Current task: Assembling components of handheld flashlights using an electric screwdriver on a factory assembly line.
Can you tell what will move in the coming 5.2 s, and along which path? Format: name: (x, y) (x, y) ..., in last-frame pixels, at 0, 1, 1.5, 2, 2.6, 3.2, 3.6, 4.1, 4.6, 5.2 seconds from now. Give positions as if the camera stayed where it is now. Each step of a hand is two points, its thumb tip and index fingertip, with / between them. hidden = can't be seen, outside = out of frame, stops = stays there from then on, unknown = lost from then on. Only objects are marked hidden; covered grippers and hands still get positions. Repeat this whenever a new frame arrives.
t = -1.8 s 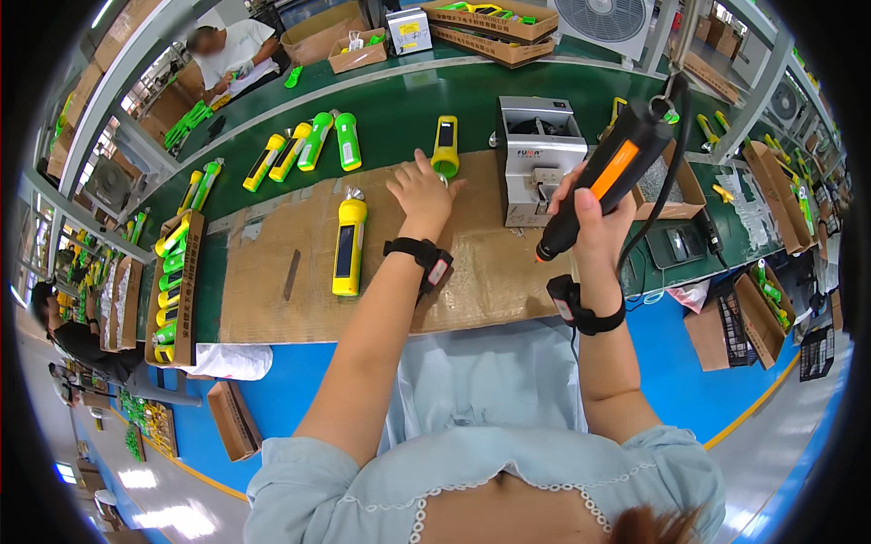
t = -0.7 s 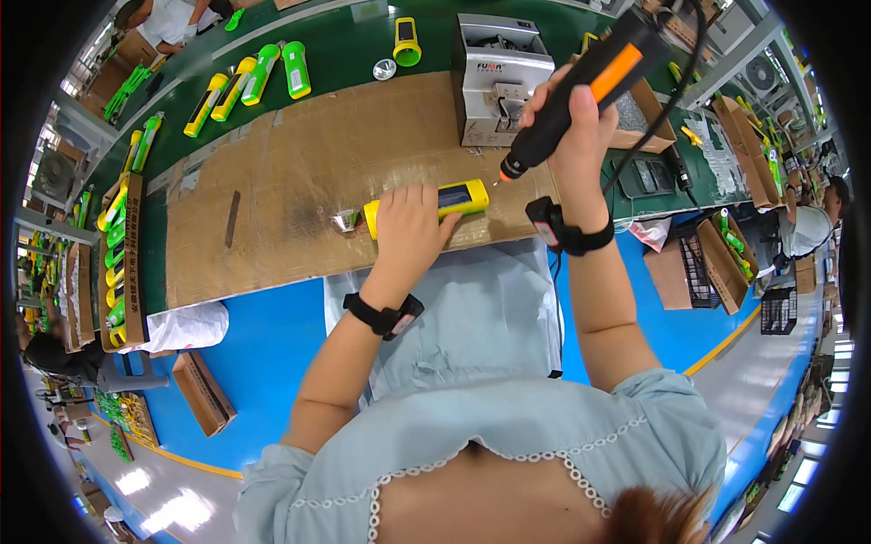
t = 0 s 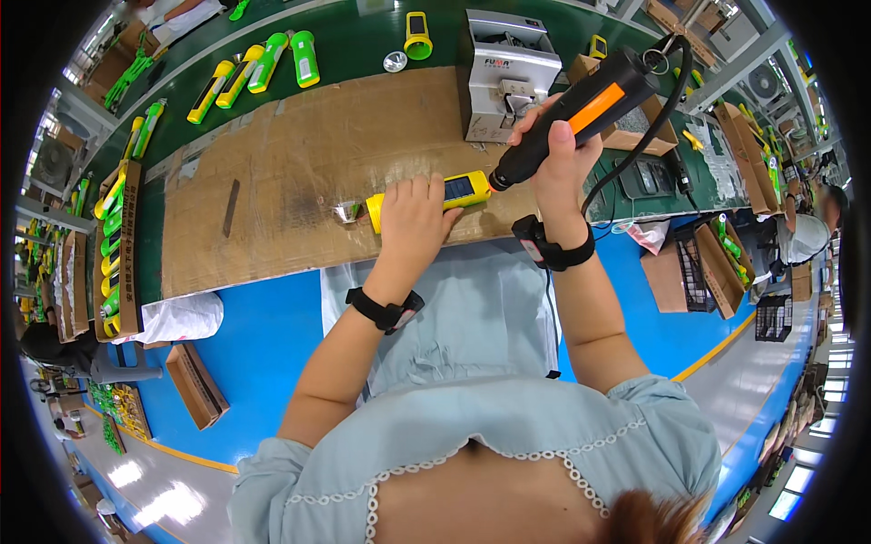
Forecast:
black and orange electric screwdriver: (574, 120) (551, 116) (594, 44) (571, 77) (549, 99) (545, 102) (589, 40) (556, 79) (461, 126) (442, 123)
left hand: (455, 212)/(437, 179) (459, 214)/(437, 183) (461, 205)/(443, 174) (487, 214)/(477, 185) (487, 213)/(480, 184) (488, 212)/(480, 181) (487, 211)/(483, 183) (418, 214)/(400, 183) (422, 220)/(408, 190) (423, 220)/(407, 188)
right hand: (553, 120)/(547, 104) (526, 125)/(528, 111) (578, 28)/(580, 31) (565, 56)/(547, 62) (526, 98)/(517, 93) (524, 102)/(522, 94) (572, 19)/(580, 26) (562, 56)/(530, 50) (430, 137)/(429, 110) (410, 135)/(416, 119)

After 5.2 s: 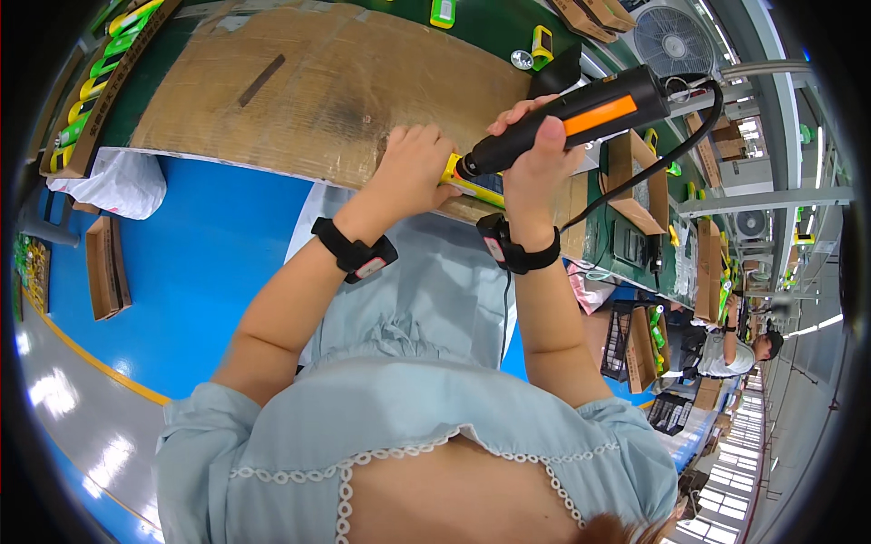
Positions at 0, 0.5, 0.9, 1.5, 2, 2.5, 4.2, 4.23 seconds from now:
black and orange electric screwdriver: (568, 122) (681, 135) (659, 114) (608, 125) (583, 114) (571, 111) (599, 125) (599, 125)
left hand: (451, 189)/(456, 153) (426, 187)/(448, 153) (415, 185)/(446, 153) (416, 186)/(444, 147) (416, 189)/(447, 148) (419, 195)/(448, 159) (456, 146)/(449, 147) (456, 146)/(449, 147)
right hand: (545, 114)/(539, 104) (695, 116)/(687, 115) (664, 90)/(657, 96) (639, 125)/(590, 96) (599, 99)/(564, 86) (581, 91)/(547, 88) (595, 110)/(581, 107) (595, 111)/(581, 107)

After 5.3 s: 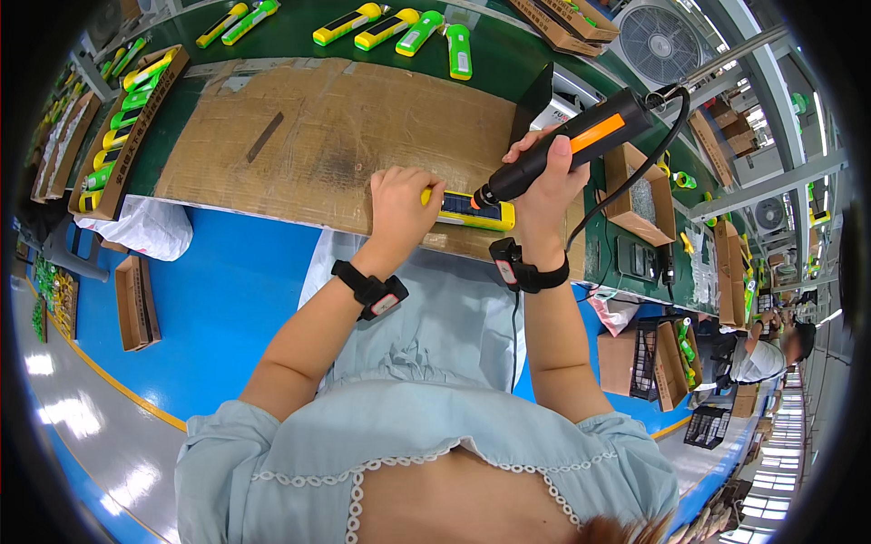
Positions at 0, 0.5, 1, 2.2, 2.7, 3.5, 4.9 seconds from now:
black and orange electric screwdriver: (563, 147) (558, 126) (531, 117) (567, 121) (618, 128) (591, 124) (583, 107)
yellow and green solar flashlight: (453, 207) (451, 204) (443, 206) (452, 211) (499, 88) (532, 75) (532, 75)
yellow and green solar flashlight: (419, 33) (419, 33) (419, 33) (419, 33) (419, 33) (448, 31) (378, 70)
yellow and green solar flashlight: (459, 52) (459, 52) (459, 52) (459, 52) (459, 52) (482, 39) (430, 97)
left hand: (441, 185)/(435, 185) (432, 185)/(436, 183) (430, 190)/(435, 186) (421, 235)/(424, 198) (493, 115)/(470, 98) (455, 77)/(427, 59) (372, 146)/(361, 118)
right hand: (557, 134)/(546, 132) (551, 112)/(539, 107) (514, 106)/(502, 103) (560, 141)/(532, 105) (626, 174)/(576, 119) (581, 163)/(549, 114) (578, 139)/(541, 100)

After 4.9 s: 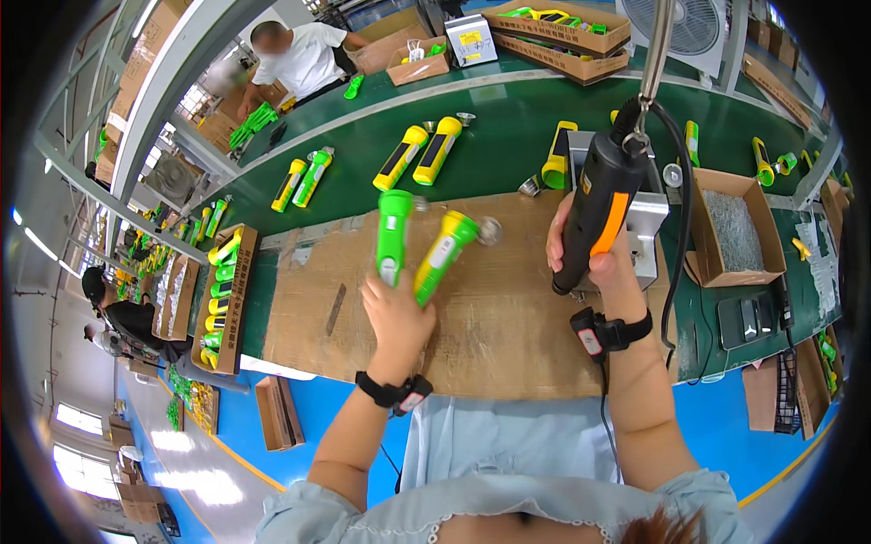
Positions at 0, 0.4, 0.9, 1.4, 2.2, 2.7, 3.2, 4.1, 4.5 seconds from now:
black and orange electric screwdriver: (602, 204) (601, 201) (599, 203) (602, 204) (604, 218) (624, 215) (725, 190) (676, 296) (654, 288)
yellow and green solar flashlight: (393, 238) (333, 245) (394, 248) (499, 271) (477, 267) (477, 267) (490, 266) (516, 333) (516, 334)
yellow and green solar flashlight: (442, 258) (417, 266) stops
pair of yellow solar flashlights: (419, 154) (419, 154) (419, 154) (419, 154) (421, 161) (376, 251) (376, 267) stops
left hand: (429, 299)/(408, 278) (362, 276)/(348, 269) (358, 316)/(377, 278) (476, 312)/(467, 300) (431, 184)/(410, 175) (393, 278)/(367, 271) (494, 326)/(500, 283) (564, 336)/(542, 315) (568, 339)/(543, 317)
right hand: (598, 268)/(555, 213) (597, 269)/(555, 214) (595, 268)/(556, 213) (589, 275)/(556, 216) (588, 283)/(564, 220) (618, 268)/(583, 202) (708, 190)/(699, 157) (669, 324)/(650, 250) (634, 320)/(633, 258)

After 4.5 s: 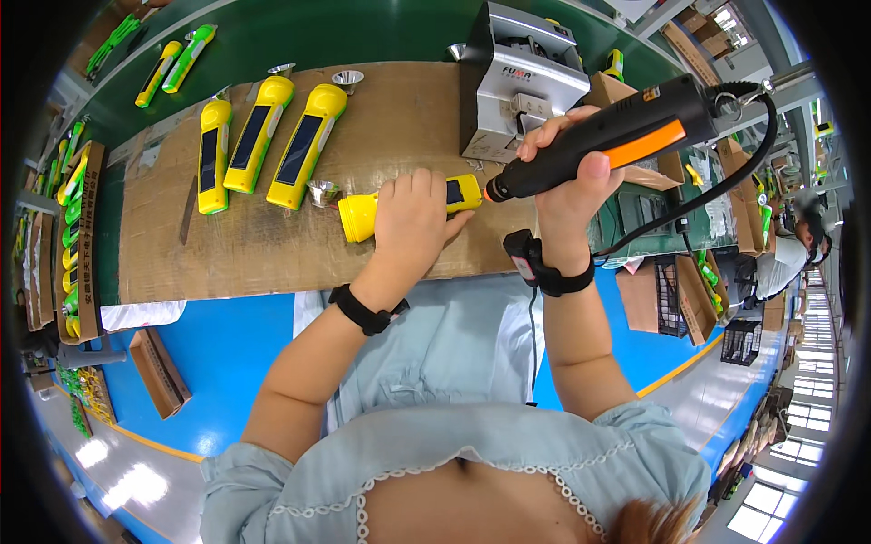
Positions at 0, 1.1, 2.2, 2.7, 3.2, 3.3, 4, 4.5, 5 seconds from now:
black and orange electric screwdriver: (604, 139) (653, 120) (597, 141) (561, 125) (643, 142) (665, 107) (614, 128) (561, 185) (518, 177)
yellow and green solar flashlight: (410, 205) (412, 208) (412, 223) (411, 215) (422, 217) (417, 218) (437, 228) (437, 226) (426, 226)
left hand: (465, 214)/(437, 188) (470, 215)/(441, 189) (468, 239)/(450, 201) (470, 234)/(449, 199) (477, 239)/(455, 203) (474, 244)/(458, 197) (430, 247)/(422, 209) stops
right hand: (595, 162)/(570, 113) (685, 124)/(649, 84) (633, 152)/(574, 112) (552, 145)/(524, 115) (667, 159)/(624, 105) (683, 103)/(653, 73) (653, 122)/(596, 90) (607, 226)/(544, 119) (522, 231)/(480, 148)

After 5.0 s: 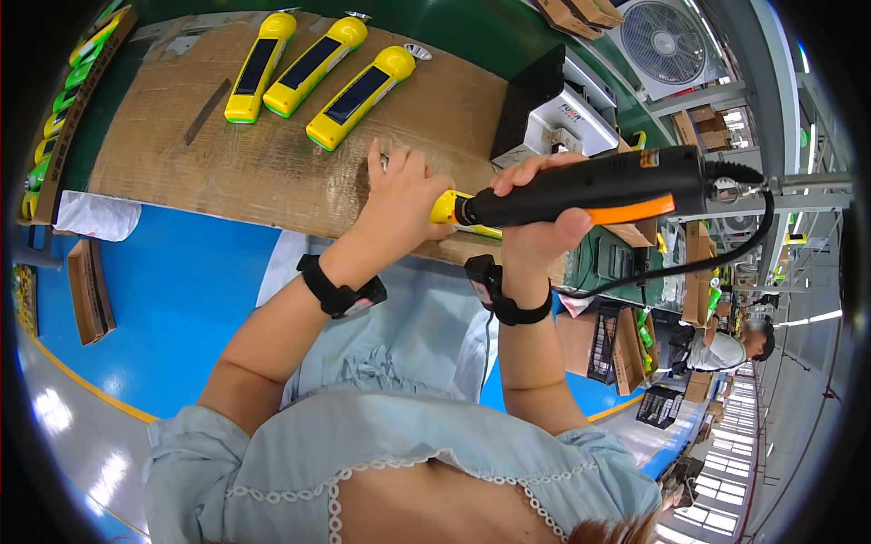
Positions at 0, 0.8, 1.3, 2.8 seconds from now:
black and orange electric screwdriver: (585, 189) (637, 218) (670, 150) (601, 159)
yellow and green solar flashlight: (452, 208) (502, 222) (526, 228) (504, 233)
right hand: (589, 227)/(551, 157) (653, 255)/(620, 182) (679, 135)/(667, 131) (570, 153)/(562, 139)

